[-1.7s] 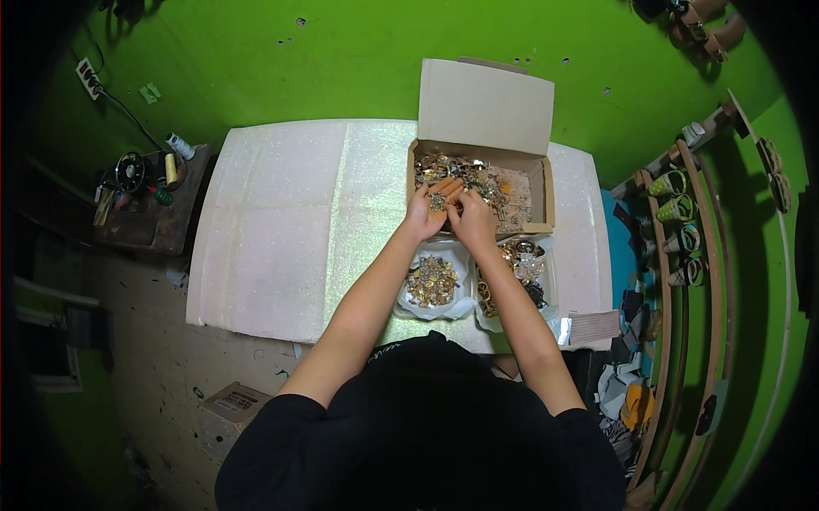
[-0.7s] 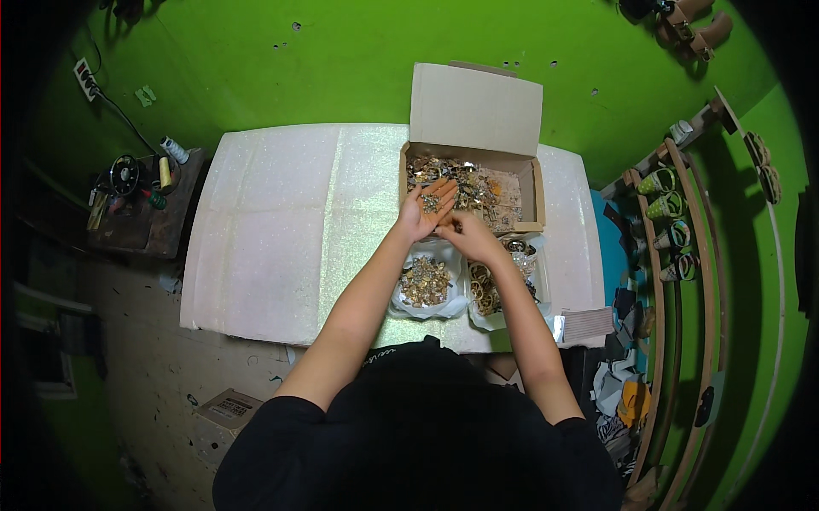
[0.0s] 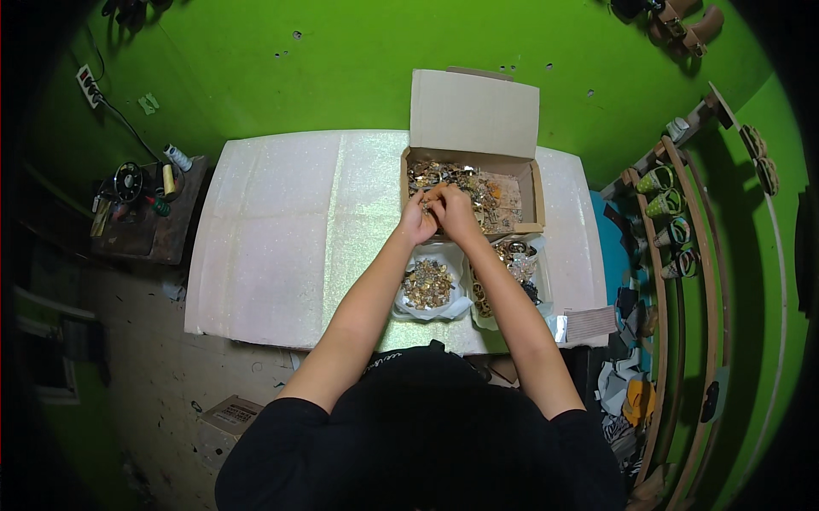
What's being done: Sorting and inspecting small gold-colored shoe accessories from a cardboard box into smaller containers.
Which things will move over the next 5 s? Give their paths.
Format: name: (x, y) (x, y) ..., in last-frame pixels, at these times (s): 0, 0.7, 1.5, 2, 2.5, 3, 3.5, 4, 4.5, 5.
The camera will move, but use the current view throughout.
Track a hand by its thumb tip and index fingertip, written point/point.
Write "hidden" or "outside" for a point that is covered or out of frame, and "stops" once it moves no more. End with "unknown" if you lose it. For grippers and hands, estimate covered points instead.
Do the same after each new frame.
right hand: (433, 201)/(434, 192) (448, 234)/(442, 233) (441, 211)/(434, 195) (438, 200)/(435, 193) (449, 218)/(441, 219) (442, 266)/(445, 269) (450, 208)/(448, 198) (436, 208)/(433, 201) (429, 213)/(429, 204) (443, 202)/(442, 199)

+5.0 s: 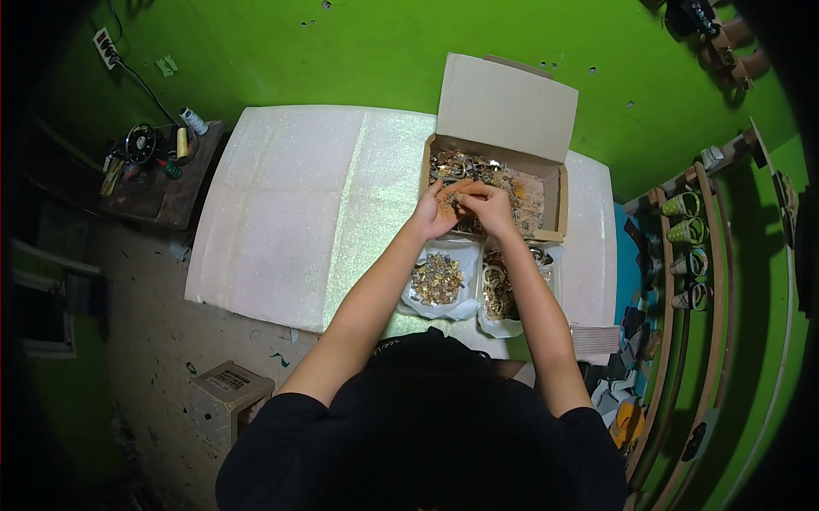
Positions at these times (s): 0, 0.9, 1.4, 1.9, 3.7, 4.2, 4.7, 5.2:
right hand: (462, 197)/(461, 193) (457, 272)/(450, 275) (457, 267)/(455, 254) (466, 197)/(467, 190) (469, 187)/(472, 184) stops

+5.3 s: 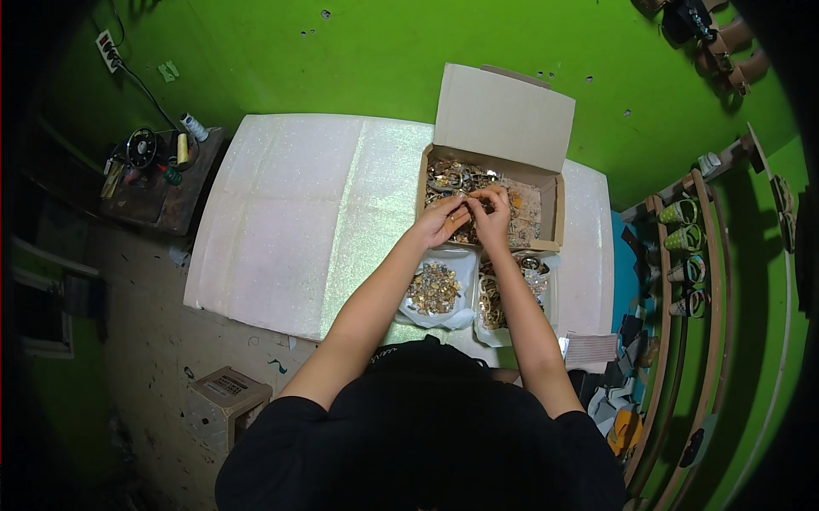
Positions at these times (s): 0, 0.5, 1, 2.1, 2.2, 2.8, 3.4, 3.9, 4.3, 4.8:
left hand: (459, 196)/(464, 197) (460, 197)/(467, 198) (448, 187)/(470, 197) (440, 186)/(463, 195) (453, 194)/(465, 199) (458, 193)/(464, 195) (458, 194)/(466, 196) (460, 195)/(467, 198) (445, 186)/(470, 196) (445, 187)/(471, 194)
right hand: (470, 200)/(475, 196) (471, 203)/(471, 194) (482, 199)/(482, 196) (460, 205)/(464, 200) (464, 200)/(468, 197) (471, 200)/(475, 197) (471, 201)/(473, 195) (470, 202)/(472, 197) (464, 221)/(465, 217) (455, 272)/(453, 264)

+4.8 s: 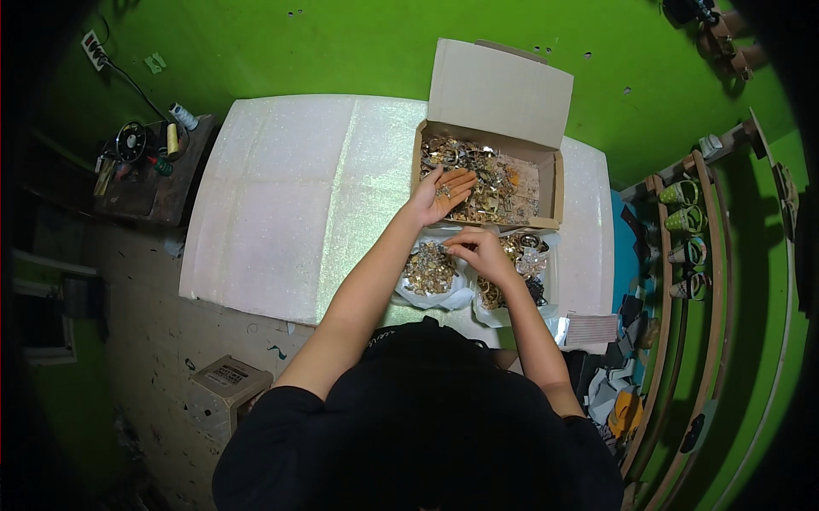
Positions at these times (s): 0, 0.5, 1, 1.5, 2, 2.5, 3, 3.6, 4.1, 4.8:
left hand: (439, 164)/(466, 171) (436, 161)/(465, 169) (425, 163)/(458, 170) (446, 167)/(458, 174) (453, 173)/(462, 174) stops
right hand: (452, 251)/(449, 242) (470, 206)/(466, 199) (445, 191)/(443, 180) (461, 179)/(459, 173) (467, 176)/(468, 172) (466, 180)/(470, 176) (467, 179)/(471, 175) (463, 185)/(466, 179) (468, 181)/(470, 174) (468, 179)/(473, 175)

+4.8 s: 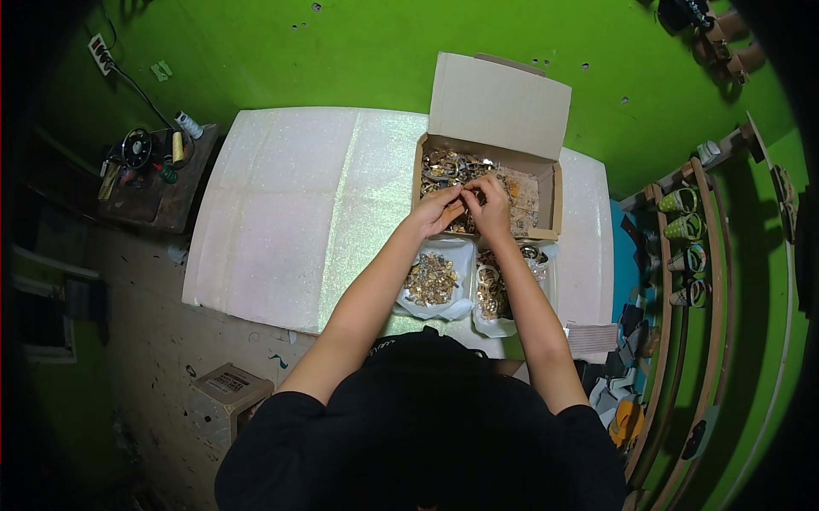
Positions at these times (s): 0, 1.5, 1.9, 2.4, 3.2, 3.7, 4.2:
left hand: (456, 185)/(464, 187) (458, 188)/(466, 193) (457, 186)/(465, 192) (441, 176)/(461, 186) (431, 177)/(463, 186) (433, 175)/(466, 185) (440, 178)/(464, 187)
right hand: (468, 191)/(473, 187) (471, 197)/(472, 190) (468, 195)/(470, 188) (475, 200)/(475, 197) (454, 207)/(452, 194) (453, 204)/(453, 196) (468, 189)/(464, 186)

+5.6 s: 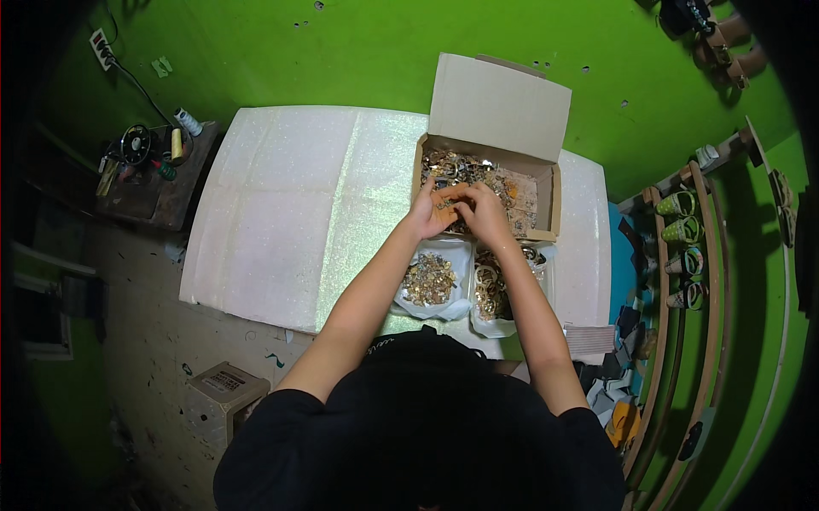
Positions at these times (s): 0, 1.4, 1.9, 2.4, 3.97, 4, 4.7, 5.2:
left hand: (429, 175)/(466, 185) (448, 182)/(468, 188) (455, 186)/(461, 187) (451, 181)/(466, 188) (430, 174)/(467, 183) stops
right hand: (462, 206)/(460, 196) (469, 198)/(465, 199) (467, 192)/(464, 191) (448, 253)/(448, 248) (459, 225)/(458, 216) (461, 216)/(460, 205) (452, 202)/(455, 197) (450, 235)/(448, 234)

